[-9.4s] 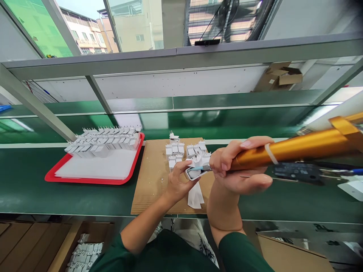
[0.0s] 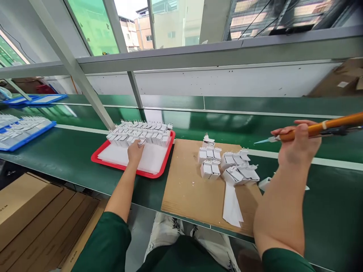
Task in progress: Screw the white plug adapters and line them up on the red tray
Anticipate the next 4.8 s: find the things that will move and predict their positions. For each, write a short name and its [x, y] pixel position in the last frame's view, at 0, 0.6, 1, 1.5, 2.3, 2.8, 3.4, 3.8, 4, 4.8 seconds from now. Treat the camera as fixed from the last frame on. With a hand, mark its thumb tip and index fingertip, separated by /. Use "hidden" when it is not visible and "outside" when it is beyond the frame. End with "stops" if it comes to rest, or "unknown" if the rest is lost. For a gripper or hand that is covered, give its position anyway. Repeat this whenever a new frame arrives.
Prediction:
orange dispenser tool with blue tip: [309, 131] [320, 123] [330, 123] [323, 127] [343, 151] outside outside hidden hidden hidden
white plug adapter: [206, 170] [206, 170] [208, 168] [208, 180] [209, 181] [221, 173] [234, 178] [239, 181] stops
left hand: [143, 145]/[141, 142] [172, 151]/[170, 145] [212, 177]/[206, 164] [209, 188]/[210, 174] [211, 194]/[209, 177] [214, 181]/[217, 164] [223, 181]/[235, 164] stops
right hand: [297, 119]/[298, 123] [293, 127]/[289, 121] [297, 127]/[289, 121] [307, 134]/[293, 123] [355, 175]/[313, 144] outside outside outside outside outside

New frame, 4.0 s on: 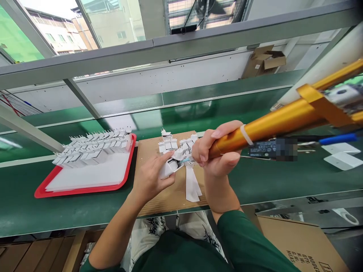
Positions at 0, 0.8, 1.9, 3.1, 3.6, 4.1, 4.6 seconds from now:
orange dispenser tool with blue tip: [257, 130] [257, 130] [240, 141] [235, 145] stops
white plug adapter: [170, 166] [171, 166] [186, 164] stops
left hand: [170, 170]/[173, 153] [170, 170]/[174, 153] [189, 167]/[182, 154] [191, 169]/[182, 155] stops
right hand: [235, 162]/[219, 140] [237, 161]/[218, 139] [238, 177]/[219, 147] [249, 170]/[218, 146] [244, 163]/[215, 144] [248, 165]/[217, 144] [249, 164]/[216, 142]

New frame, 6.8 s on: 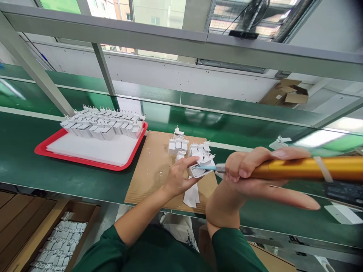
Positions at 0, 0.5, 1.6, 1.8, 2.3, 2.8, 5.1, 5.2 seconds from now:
orange dispenser tool with blue tip: [303, 168] [279, 171] [286, 169] [285, 169] [281, 168] [286, 165] hidden [267, 164]
white plug adapter: [202, 167] [163, 175] [163, 176] [165, 175] [163, 176] [165, 176] [112, 134] [113, 133]
left hand: [202, 175]/[198, 159] [164, 183]/[162, 170] [168, 180]/[169, 176] [163, 178]/[169, 176] [166, 175]/[169, 171] [167, 173]/[169, 180] [116, 137]/[113, 129] [115, 135]/[113, 128]
right hand: [320, 214]/[274, 161] [320, 197]/[275, 153] [309, 207]/[278, 158] [310, 209]/[283, 159] [314, 206]/[278, 156] [307, 196]/[274, 153] unknown

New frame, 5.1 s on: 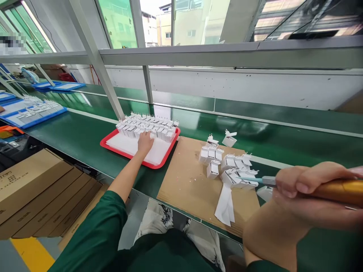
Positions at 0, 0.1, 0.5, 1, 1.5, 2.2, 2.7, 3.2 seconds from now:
orange dispenser tool with blue tip: hidden [350, 191] outside outside outside outside outside outside
white plug adapter: [229, 139] [229, 139] [229, 139] [229, 139] [210, 124] [188, 181] [195, 179] [195, 176]
left hand: [153, 139]/[151, 132] [152, 137]/[150, 131] [153, 138]/[149, 132] [197, 137]/[191, 127] [202, 137]/[194, 130] [199, 183]/[194, 166] [185, 174]/[187, 168] [191, 179]/[189, 171]

